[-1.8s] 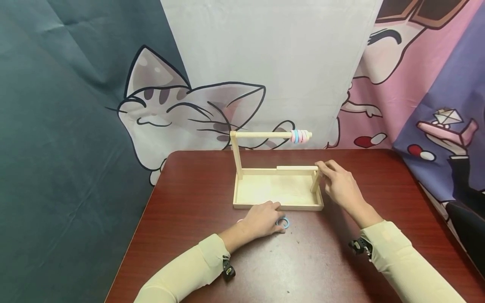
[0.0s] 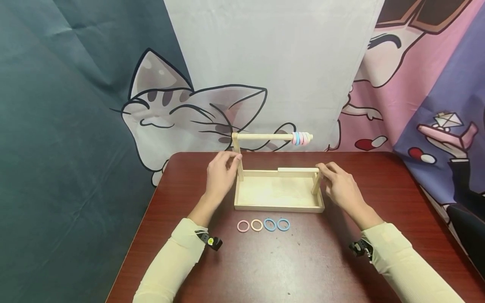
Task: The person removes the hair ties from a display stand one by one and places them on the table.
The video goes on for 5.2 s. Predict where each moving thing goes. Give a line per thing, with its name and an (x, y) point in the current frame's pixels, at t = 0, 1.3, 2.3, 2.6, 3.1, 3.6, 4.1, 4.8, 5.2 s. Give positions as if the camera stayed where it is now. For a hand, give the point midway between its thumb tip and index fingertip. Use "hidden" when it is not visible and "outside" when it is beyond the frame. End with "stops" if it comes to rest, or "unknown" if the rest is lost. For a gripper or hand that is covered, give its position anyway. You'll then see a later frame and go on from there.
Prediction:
cream hair tie: (308, 138) (308, 138) (308, 138) (307, 138) (310, 137) (317, 140) (321, 156) (312, 177) (308, 187)
left hand: (239, 156) (240, 133) stops
right hand: (320, 172) (320, 172) (312, 141) (304, 137) (307, 138) (315, 142) (319, 158) (311, 180) (306, 190)

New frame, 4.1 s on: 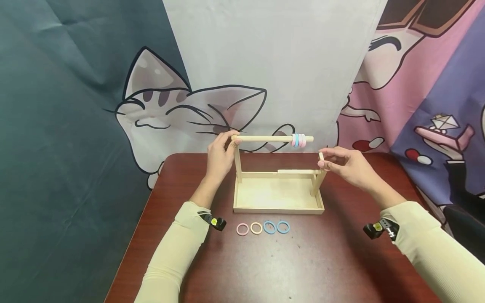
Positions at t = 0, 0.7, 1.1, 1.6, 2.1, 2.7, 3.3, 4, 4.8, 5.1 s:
cream hair tie: (321, 157) (313, 179) (309, 189) (305, 204) (303, 220) (299, 228) stops
right hand: (320, 160) (312, 182) (307, 192) (303, 207) (299, 226) (297, 234) (294, 231) (294, 229) (305, 222) (309, 218)

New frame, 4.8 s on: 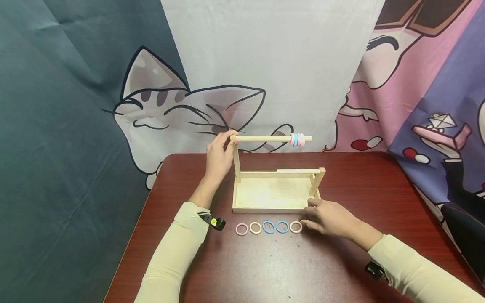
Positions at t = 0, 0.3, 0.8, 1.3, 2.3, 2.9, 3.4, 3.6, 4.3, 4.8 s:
right hand: (304, 222) (308, 218) (315, 202) (316, 183) (314, 149) (304, 142) (300, 141) (301, 141) (307, 140) (310, 140)

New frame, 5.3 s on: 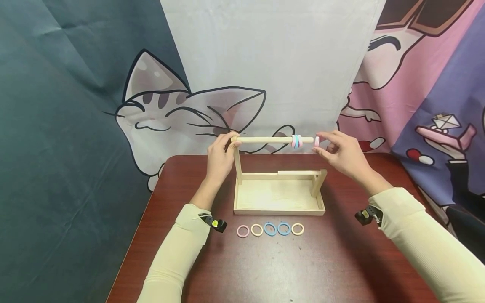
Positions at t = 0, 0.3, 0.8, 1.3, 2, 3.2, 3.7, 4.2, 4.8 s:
pink hair tie: (317, 142) (319, 145) (321, 154) (320, 165) (319, 179) (312, 206) (311, 215) (311, 226) (310, 230)
right hand: (316, 143) (317, 146) (319, 155) (318, 168) (316, 181) (309, 208) (308, 218) (307, 229) (306, 233)

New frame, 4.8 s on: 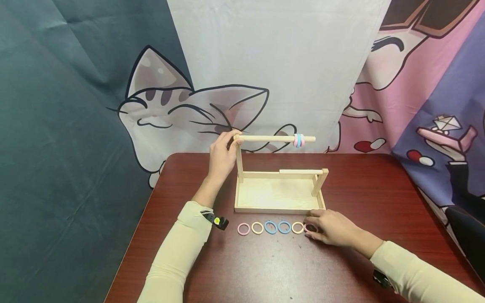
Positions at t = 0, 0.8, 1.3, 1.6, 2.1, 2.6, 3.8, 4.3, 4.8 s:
pink hair tie: (303, 141) (303, 141) (303, 141) (303, 141) (303, 141) (303, 141) (309, 139) (318, 142) (315, 156)
right hand: (306, 231) (305, 230) (307, 224) (308, 206) (315, 171) (313, 146) (308, 140) (316, 143) (313, 159)

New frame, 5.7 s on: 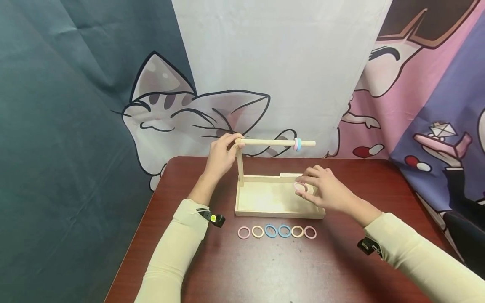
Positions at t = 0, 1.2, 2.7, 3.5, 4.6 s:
pink hair tie: (300, 187) (262, 231) (243, 250) stops
right hand: (297, 191) (260, 232) (240, 255) (259, 236) (291, 184)

